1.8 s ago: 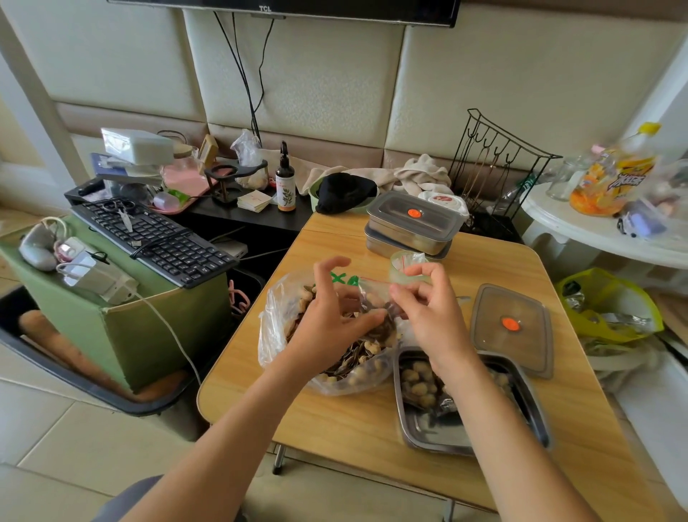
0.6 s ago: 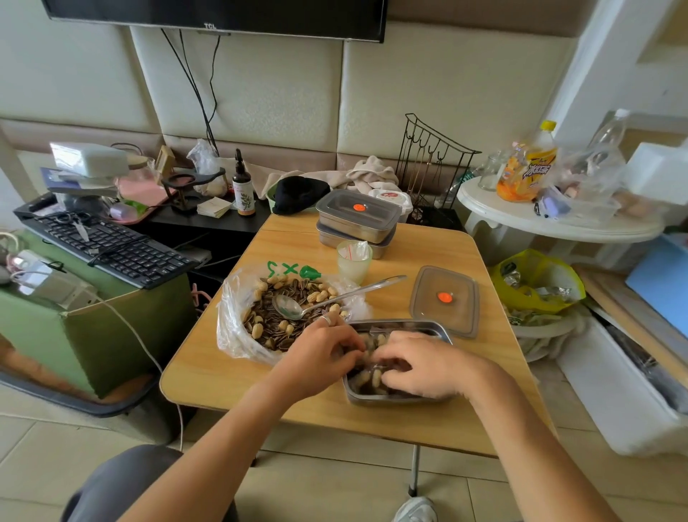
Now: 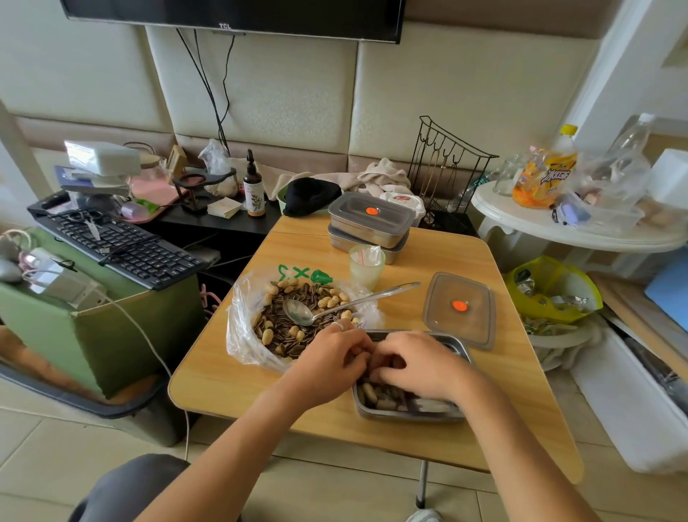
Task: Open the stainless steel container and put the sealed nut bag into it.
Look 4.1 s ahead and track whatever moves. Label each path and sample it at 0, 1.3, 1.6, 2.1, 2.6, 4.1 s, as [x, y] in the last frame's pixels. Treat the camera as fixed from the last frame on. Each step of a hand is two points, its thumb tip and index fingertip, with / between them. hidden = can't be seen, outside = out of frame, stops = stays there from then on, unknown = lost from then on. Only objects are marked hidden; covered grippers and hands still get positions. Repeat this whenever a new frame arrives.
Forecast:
small clear zip bag: [371, 256] [371, 256] [370, 252] [366, 252] [362, 260] [320, 284]
left hand: [363, 353]/[372, 352] [322, 283]/[332, 290] [321, 281]/[332, 289] [320, 279]/[332, 287] [325, 284]/[334, 291] [319, 279]/[313, 279]
right hand: [371, 370]/[372, 373] [370, 273]/[352, 253] [377, 259]/[362, 253] [385, 246]/[373, 243] [375, 255]/[369, 263] [334, 276]/[333, 275]

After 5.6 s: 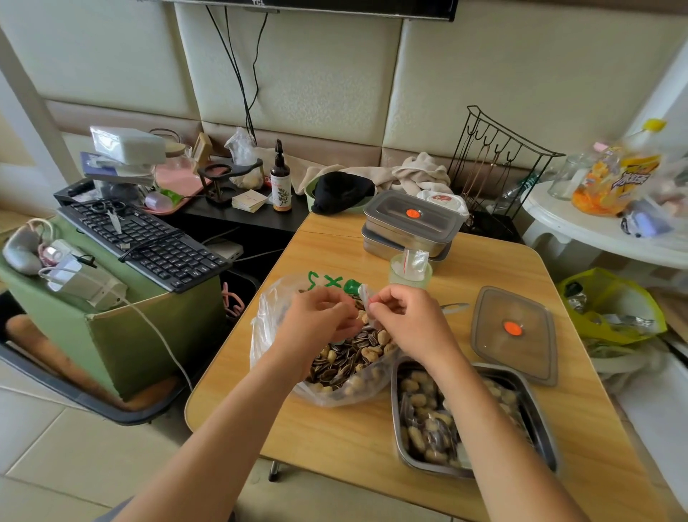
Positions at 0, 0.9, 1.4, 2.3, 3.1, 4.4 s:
small clear zip bag: [364, 301] [358, 309] [361, 312] [363, 317] [360, 313] [358, 309]
left hand: [353, 308]/[352, 307] [353, 306]/[354, 315] [361, 300]/[359, 317] [365, 304]/[356, 322] [353, 315]/[341, 329] [358, 311]/[358, 319]

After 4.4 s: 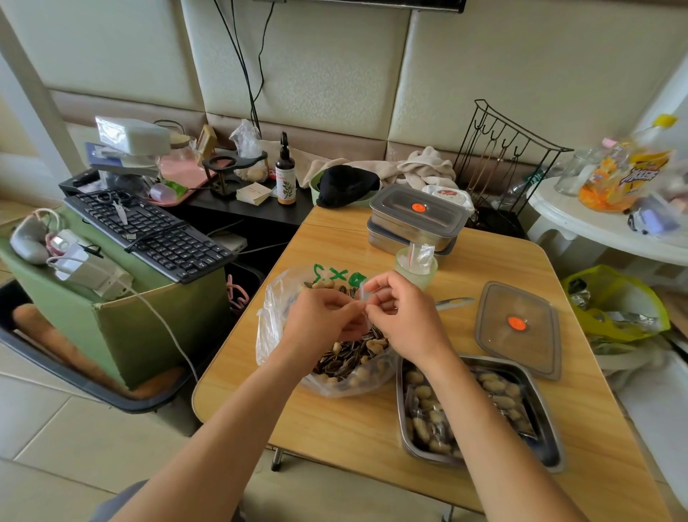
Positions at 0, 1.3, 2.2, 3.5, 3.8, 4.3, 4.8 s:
small clear zip bag: [363, 301] [354, 297] [362, 301] [371, 298] [358, 302] [360, 303] [348, 308]
left hand: [363, 304]/[363, 312] [345, 307]/[351, 313] [356, 302]/[342, 324] [368, 286]/[332, 293] [347, 304]/[337, 327] [372, 341]/[362, 273] [360, 314]/[354, 288]
right hand: [367, 306]/[367, 292] [362, 301]/[360, 294] [365, 301]/[364, 309] [370, 291]/[377, 280] [367, 302]/[360, 287] [365, 301]/[366, 287] [356, 290]/[348, 303]

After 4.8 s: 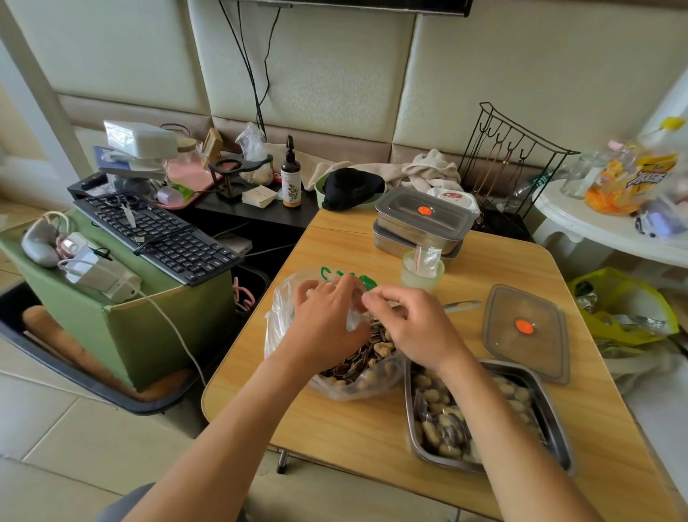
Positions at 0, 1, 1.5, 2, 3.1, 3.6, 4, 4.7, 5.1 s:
small clear zip bag: [356, 311] [333, 305] [299, 295] [302, 286] [314, 288] [330, 300] [343, 305] [348, 303] [342, 294]
long metal spoon: [413, 314] [416, 314] [392, 297] [392, 272] [406, 291] [431, 288] [439, 282] [395, 281] [395, 272]
left hand: [368, 317]/[362, 291] [345, 315]/[330, 292] [311, 298]/[288, 285] [318, 286]/[317, 297] [334, 284]/[324, 288] [345, 302]/[327, 284] [368, 321]/[341, 298] [372, 314]/[346, 299] [367, 297]/[340, 294]
right hand: [365, 293]/[356, 306] [477, 310]/[477, 308] [410, 272]/[401, 282] [398, 257]/[393, 268] [428, 280]/[407, 285] [461, 273]/[439, 281] [470, 263]/[443, 277] [411, 262]/[398, 273] [413, 265]/[401, 266]

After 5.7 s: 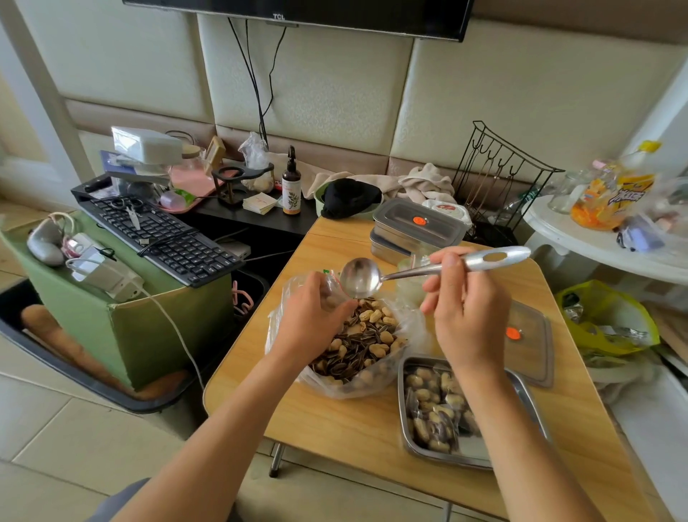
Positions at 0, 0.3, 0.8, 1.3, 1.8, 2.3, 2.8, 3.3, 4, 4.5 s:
small clear zip bag: [332, 293] [308, 285] [300, 291] [316, 291] [352, 310] [355, 313] [351, 310] [342, 299] [324, 298] [338, 304]
long metal spoon: [426, 270] [403, 294] [371, 300] [418, 306] [448, 283] [415, 279] [405, 281] [437, 271] [427, 296] [416, 298]
left hand: [353, 300]/[331, 293] [325, 283]/[309, 282] [320, 282]/[311, 288] [336, 297]/[310, 290] [377, 319]/[347, 312] [374, 317]/[355, 310] [377, 315]/[353, 315] [365, 300]/[349, 296] [343, 295]/[328, 296] [357, 307]/[336, 307]
right hand: [455, 255]/[431, 263] [417, 269]/[408, 287] [370, 282]/[367, 297] [448, 283]/[426, 297] [492, 260]/[461, 272] [437, 261]/[417, 269] [421, 269]/[413, 273] [466, 256]/[441, 262] [442, 273]/[430, 290] [424, 283]/[415, 302]

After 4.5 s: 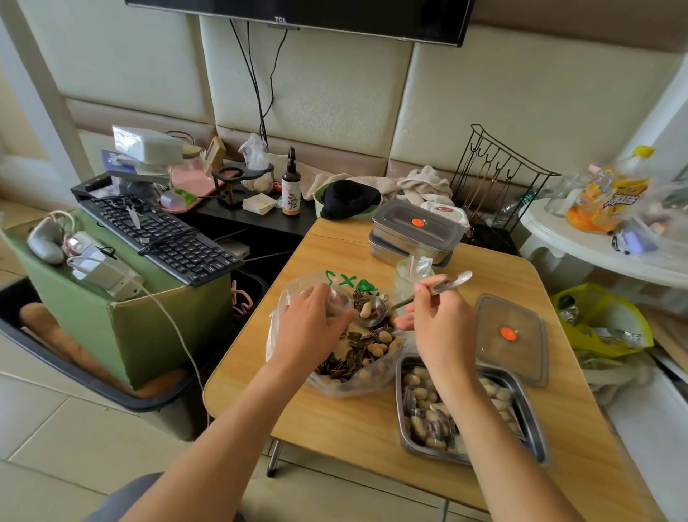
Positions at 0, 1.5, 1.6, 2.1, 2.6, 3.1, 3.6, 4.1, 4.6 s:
small clear zip bag: [338, 303] [341, 309] [342, 305] [329, 300] [333, 301] [333, 302] [335, 303] [346, 308] [348, 312]
long metal spoon: [414, 298] [394, 287] [414, 277] [426, 304] [421, 298] [443, 305] [437, 298] [430, 295] [419, 284]
left hand: [356, 307]/[335, 307] [369, 311]/[344, 304] [365, 310]/[344, 299] [346, 296]/[329, 293] [350, 300]/[333, 296] [349, 302]/[331, 299] [352, 304]/[333, 301] [364, 319]/[341, 308] [370, 317]/[346, 303]
right hand: [422, 283]/[413, 302] [414, 277]/[400, 286] [436, 266]/[420, 273] [443, 283]/[427, 300] [427, 278]/[423, 292] [465, 286]/[455, 296] [443, 278]/[438, 291] [446, 274]/[435, 299] [440, 269]/[424, 282]

